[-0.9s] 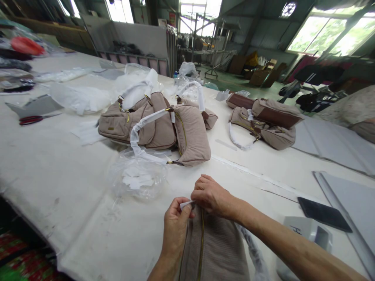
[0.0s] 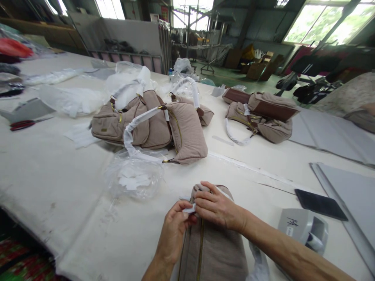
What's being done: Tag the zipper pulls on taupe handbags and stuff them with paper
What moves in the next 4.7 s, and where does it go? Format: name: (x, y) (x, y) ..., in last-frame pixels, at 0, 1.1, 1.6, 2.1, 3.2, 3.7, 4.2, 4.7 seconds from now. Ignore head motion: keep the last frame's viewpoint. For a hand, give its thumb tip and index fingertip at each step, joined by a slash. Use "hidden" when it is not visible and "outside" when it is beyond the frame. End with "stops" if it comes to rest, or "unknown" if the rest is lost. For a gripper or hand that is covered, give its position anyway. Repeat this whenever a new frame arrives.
taupe handbag with wrapped handle: (214, 246) (217, 245) hidden hidden (221, 264) (213, 254) (210, 249) (211, 253)
white paper zipper tag: (189, 210) (191, 208) hidden hidden (202, 214) (200, 208) (193, 208) (193, 208)
left hand: (188, 208)/(189, 207) (195, 213)/(193, 217) unknown
right hand: (200, 211)/(199, 213) (327, 226)/(325, 214) (336, 273)/(330, 273) outside (212, 219)/(211, 225) (205, 207)/(213, 210) (198, 211)/(196, 209) (201, 213)/(195, 202)

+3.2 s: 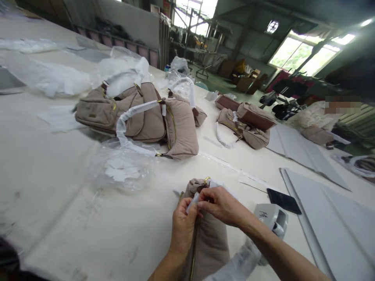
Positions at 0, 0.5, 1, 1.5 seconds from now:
taupe handbag with wrapped handle: (208, 244) (201, 237) (198, 233) (200, 236)
white paper zipper tag: (193, 203) (191, 198) (184, 198) (185, 198)
left hand: (198, 202)/(197, 206) (192, 200)/(194, 204) (187, 200)/(184, 192) (187, 199)/(184, 193)
right hand: (202, 206)/(201, 211) (196, 197)/(202, 200) (189, 201)/(187, 199) (192, 203)/(187, 192)

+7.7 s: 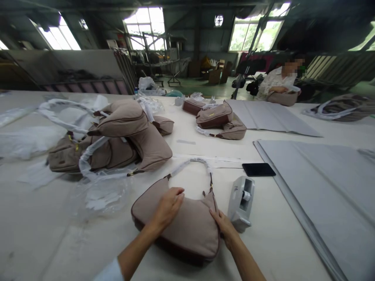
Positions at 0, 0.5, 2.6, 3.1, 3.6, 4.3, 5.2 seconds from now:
taupe handbag with wrapped handle: (179, 221) (174, 219) hidden (186, 240) (184, 238) (179, 238) (182, 236)
white paper zipper tag: hidden hidden hidden (162, 260) outside (145, 266) (150, 274)
left hand: (183, 195)/(185, 193) (177, 176)/(183, 172) unknown
right hand: (212, 208)/(212, 206) (221, 218)/(211, 197) unknown

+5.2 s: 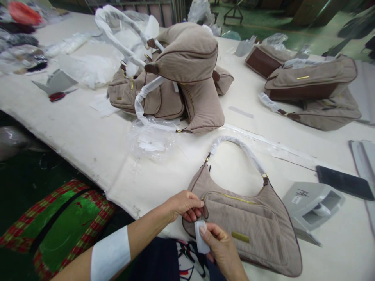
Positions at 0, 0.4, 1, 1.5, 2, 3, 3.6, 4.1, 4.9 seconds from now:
taupe handbag with wrapped handle: (243, 225) (243, 223) (242, 223) (241, 222) (242, 221) (242, 224) (240, 222) (237, 220) (240, 224)
white paper zipper tag: (202, 237) (207, 235) (206, 222) (195, 211) (195, 194) (193, 196) (191, 196) (188, 197) (187, 203)
left hand: (206, 203)/(203, 212) (208, 202)/(202, 209) (207, 201)/(200, 209) (200, 200)/(195, 206) (200, 192)/(198, 193) (195, 195)/(194, 198) (192, 198)/(193, 197) (191, 199)/(190, 199) (191, 203)/(191, 202)
right hand: (202, 227)/(198, 233) (207, 224)/(206, 237) (206, 211)/(203, 221) (207, 201)/(205, 212) (204, 194)/(204, 197) (198, 198)/(199, 199) (198, 200)/(198, 200) (195, 199)/(196, 203) (198, 206)/(193, 208)

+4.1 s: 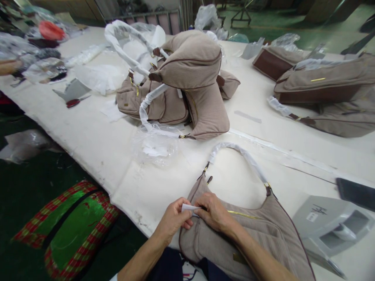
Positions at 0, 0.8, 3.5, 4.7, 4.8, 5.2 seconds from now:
taupe handbag with wrapped handle: (241, 238) (245, 243) hidden (232, 238) stops
white paper zipper tag: (189, 208) (188, 214) hidden (189, 222) stops
right hand: (196, 210)/(197, 214) (199, 219)/(194, 220) (329, 269)/(332, 277) (198, 222)/(201, 228) (199, 222)/(202, 228) (199, 225)/(199, 230)

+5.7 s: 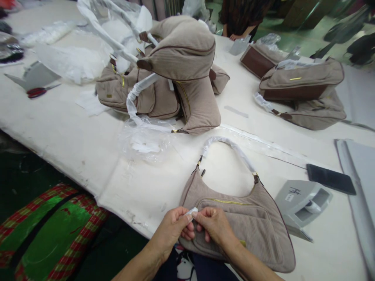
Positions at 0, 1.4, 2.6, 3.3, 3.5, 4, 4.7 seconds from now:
taupe handbag with wrapped handle: (237, 225) (239, 229) (240, 224) (233, 221) (234, 221) (234, 221) (256, 204)
white paper zipper tag: (191, 213) (185, 222) (194, 213) (189, 214) (192, 213) (189, 214) (191, 202)
left hand: (195, 213)/(192, 221) (193, 214)/(189, 208) (198, 210)/(193, 217) (188, 211)/(187, 220) (191, 209)/(190, 219) (189, 210)/(188, 219) (191, 203)/(193, 204)
right hand: (192, 212)/(197, 223) (188, 213)/(189, 215) (220, 178)/(215, 173) (209, 175)/(209, 178) (209, 176)/(209, 179) (213, 183)/(216, 186) (230, 177)/(236, 183)

